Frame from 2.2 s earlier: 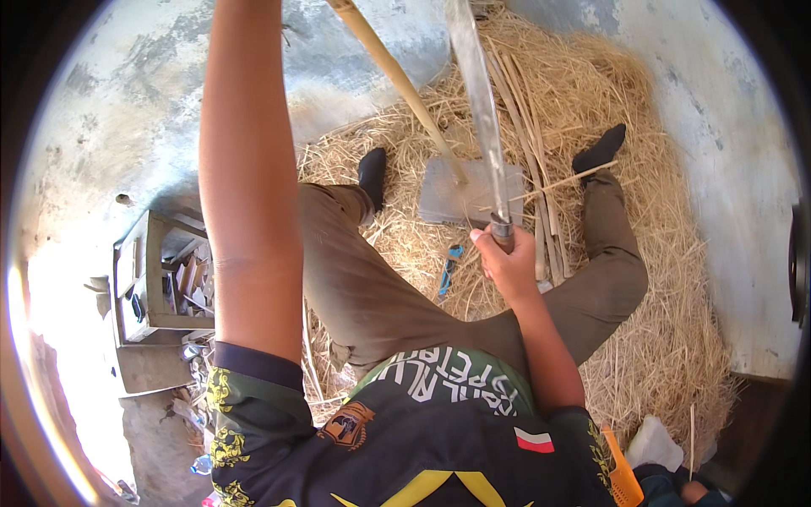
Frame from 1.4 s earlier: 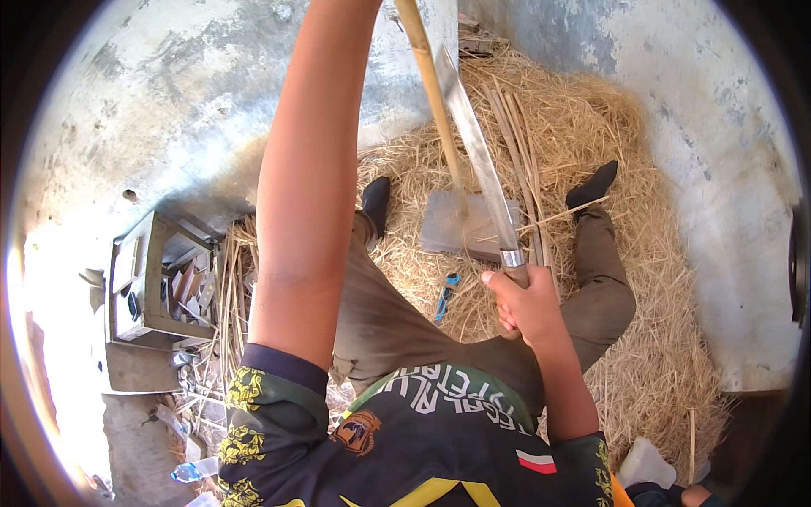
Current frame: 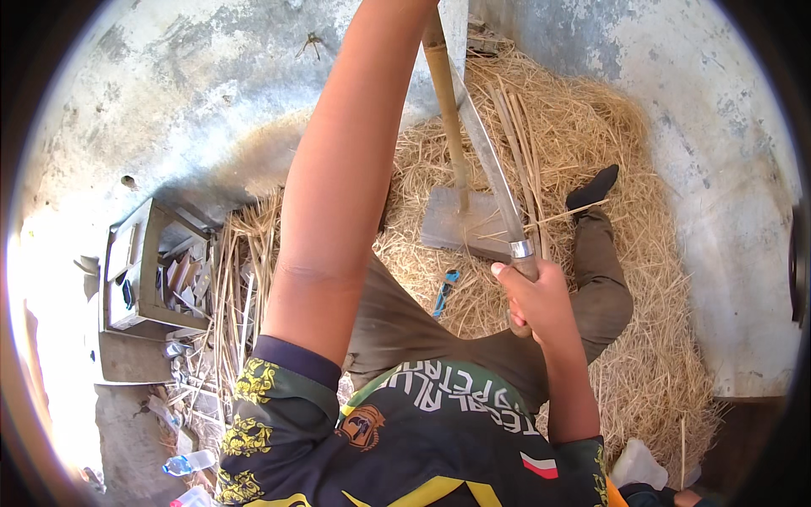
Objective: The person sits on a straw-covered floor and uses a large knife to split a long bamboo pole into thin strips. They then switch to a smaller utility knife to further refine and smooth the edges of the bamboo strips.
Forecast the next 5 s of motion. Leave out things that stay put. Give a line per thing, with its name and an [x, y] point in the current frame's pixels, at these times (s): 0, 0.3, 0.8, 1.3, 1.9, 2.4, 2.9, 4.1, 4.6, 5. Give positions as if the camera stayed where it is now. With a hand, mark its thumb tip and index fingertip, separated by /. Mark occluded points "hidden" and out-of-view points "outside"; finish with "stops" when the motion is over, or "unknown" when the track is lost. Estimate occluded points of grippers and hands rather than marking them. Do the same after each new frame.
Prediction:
long bamboo strip: [445, 91] [448, 93] [441, 92] [442, 92] [439, 91] [454, 98] [461, 105] [451, 104] [453, 98] [434, 93]
large wooden-handled machete: [504, 200] [531, 178] [519, 181] [549, 145] [559, 151] [490, 194] [491, 209] [495, 183] [483, 226] [509, 171]
right hand: [497, 265]/[508, 280] [496, 254]/[498, 271] [502, 249]/[506, 268] [506, 237]/[514, 253] [512, 228]/[514, 249] [482, 250]/[499, 263] [485, 246]/[494, 258] [488, 253]/[495, 265] [481, 265]/[487, 279] [488, 231]/[490, 250]

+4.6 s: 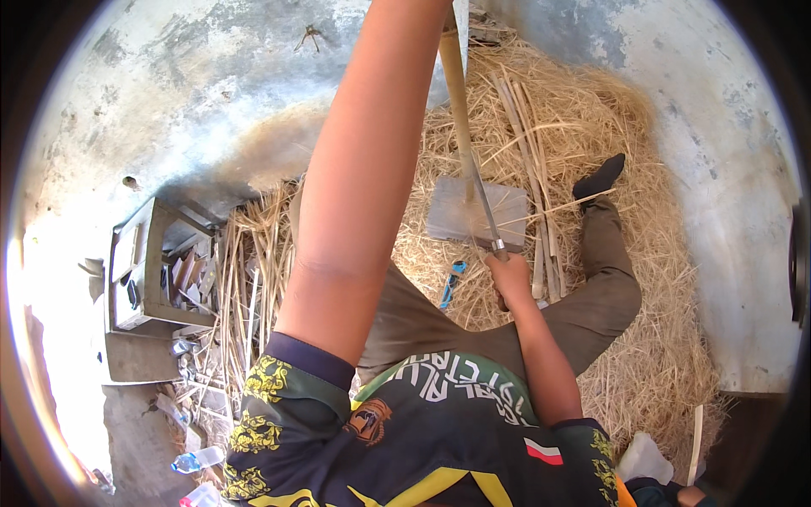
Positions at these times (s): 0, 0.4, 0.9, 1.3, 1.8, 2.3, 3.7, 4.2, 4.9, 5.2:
long bamboo strip: [456, 86] [436, 83] [420, 81] [427, 75] [431, 82] [441, 90] [459, 69] [458, 77] [449, 78] [442, 71]
large wooden-handled machete: [489, 218] [515, 160] [523, 170] [493, 214] [488, 221] [488, 232] [567, 179] [558, 174] [494, 208] [490, 160]
right hand: [488, 257]/[494, 271] [494, 223]/[497, 242] [502, 223]/[504, 240] [486, 250]/[494, 263] [489, 252]/[495, 264] [492, 265]/[498, 276] [516, 246]/[513, 261] [520, 236]/[520, 262] [488, 236]/[493, 259] [484, 204]/[488, 235]

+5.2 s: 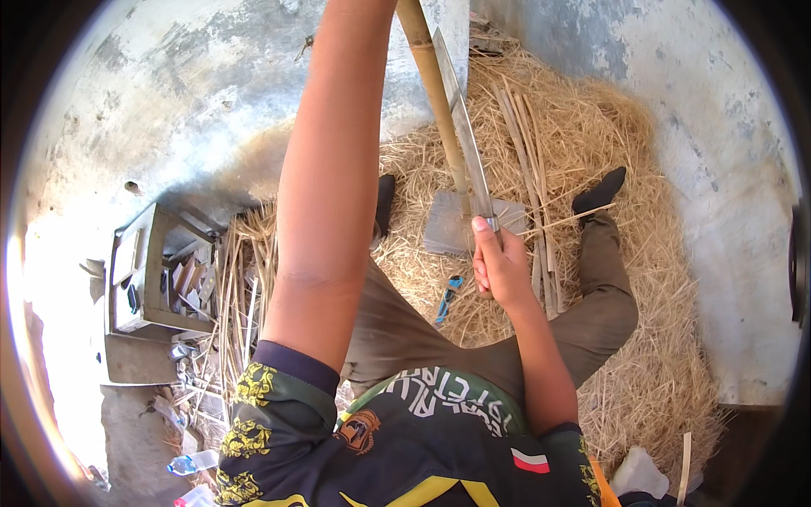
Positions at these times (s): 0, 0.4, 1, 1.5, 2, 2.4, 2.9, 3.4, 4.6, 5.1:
long bamboo strip: [433, 89] [448, 88] [457, 94] [391, 113] [290, 212] [300, 213] [301, 219] [294, 201] [332, 229] [337, 229]
large wooden-handled machete: [479, 184] [514, 172] [495, 184] [494, 228] stops
blue utility knife: [449, 300] [449, 300] [449, 300] [449, 300] [449, 300] [449, 300] [447, 309] [494, 244] [612, 319] [612, 329]
right hand: [477, 222]/[482, 253] [482, 220]/[484, 257] [476, 230]/[475, 257] [488, 259]/[502, 265] [452, 305]/[446, 302] [447, 301]/[445, 299] [454, 297]/[451, 294] [502, 254]/[502, 250] [606, 363]/[580, 342] [606, 381]/[574, 362]

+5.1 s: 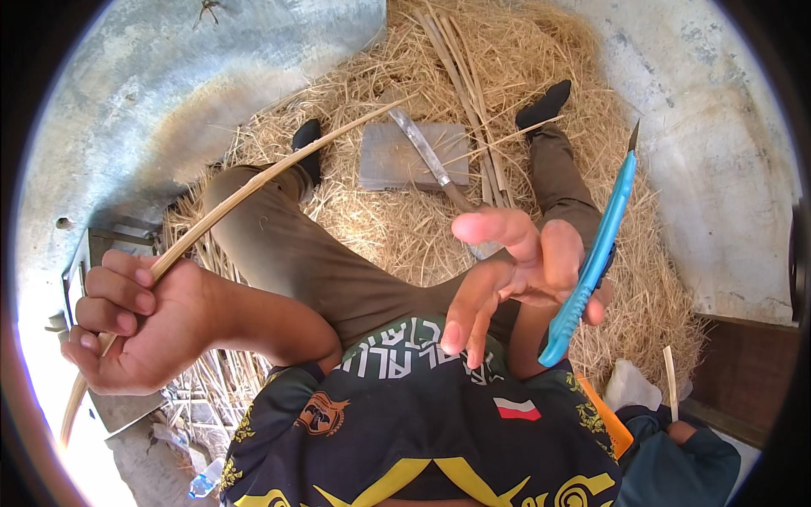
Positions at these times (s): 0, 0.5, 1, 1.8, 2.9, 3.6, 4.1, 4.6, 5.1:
long bamboo strip: [241, 194] [239, 197] [231, 211] [390, 174] [413, 169] [416, 171] [417, 170] [407, 169] [428, 173]
blue utility knife: [598, 253] [590, 243] [430, 160] [532, 144] [443, 180] [465, 143] [443, 181] [443, 168] [479, 159]
left hand: [71, 338]/[102, 341] [66, 335]/[96, 332] [87, 350]/[131, 345] [336, 328]/[350, 300] [415, 197]/[410, 202] [416, 203]/[401, 209] [407, 193]/[410, 213] [399, 190]/[400, 213] [413, 201]/[414, 225]
right hand: [605, 320]/[565, 303] [596, 299]/[559, 284] [465, 187]/[442, 164] [456, 122]/[453, 137] [431, 169]/[443, 179] [461, 150]/[466, 146] [433, 171]/[437, 173] [441, 152]/[445, 167] [458, 146]/[460, 154]

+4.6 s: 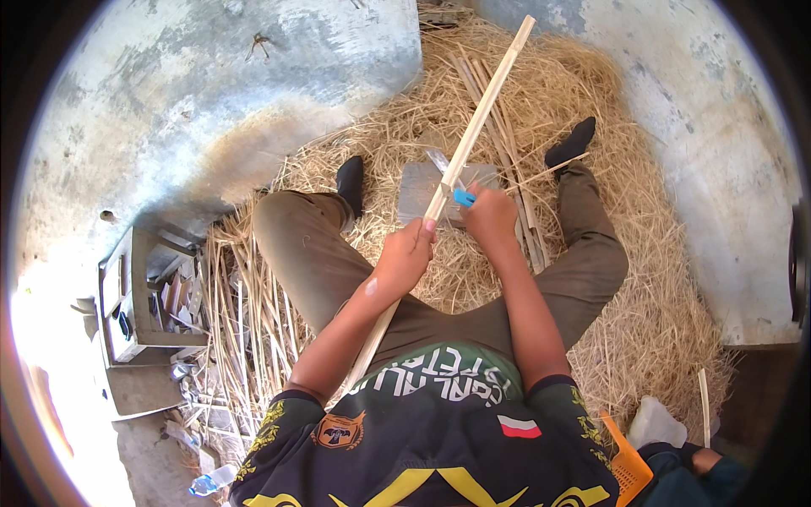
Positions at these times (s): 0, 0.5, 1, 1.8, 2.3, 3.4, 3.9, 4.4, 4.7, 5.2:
long bamboo strip: [438, 203] [457, 206] [460, 201] [467, 228] [463, 217] [497, 254] [476, 238] [484, 242] [481, 238] [490, 239]
blue utility knife: [465, 198] [493, 190] [496, 184] [520, 184] [493, 198] [606, 145] [527, 203] [541, 183] [549, 159] [586, 123]
left hand: [431, 221]/[431, 243] [443, 231]/[443, 253] [440, 240]/[440, 266] [452, 242]/[454, 239] [458, 231]/[456, 252] [478, 278]/[465, 289] [469, 249]/[463, 275] [476, 256]/[465, 284] [473, 255]/[462, 282] [475, 264]/[464, 289]
right hand: [471, 189]/[475, 203] [486, 183]/[489, 191] [507, 174]/[509, 185] [507, 180]/[510, 185] [481, 192]/[490, 201] [606, 144]/[601, 160] [525, 187]/[526, 202] [542, 172]/[542, 194] [556, 147]/[555, 169] [590, 119]/[589, 138]

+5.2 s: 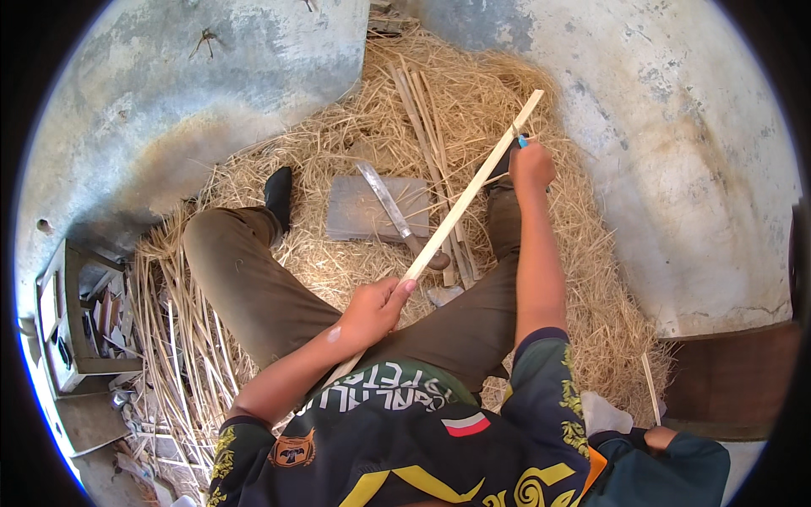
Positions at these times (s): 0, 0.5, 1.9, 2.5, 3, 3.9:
long bamboo strip: [424, 257] [421, 256] [434, 272] [432, 267] [429, 271] [420, 269]
blue utility knife: [522, 142] [493, 176] [552, 179] [553, 181] [553, 173] [542, 172]
left hand: [410, 283]/[400, 307] [408, 280]/[400, 305] [418, 300]/[409, 317] [417, 295]/[408, 312] [416, 297]/[403, 309] [412, 293]/[398, 299]
right hand: [527, 139]/[524, 156] [497, 165]/[496, 185] [540, 165]/[539, 167] [536, 159]/[535, 159] [538, 152]/[538, 157] [525, 146]/[521, 156]

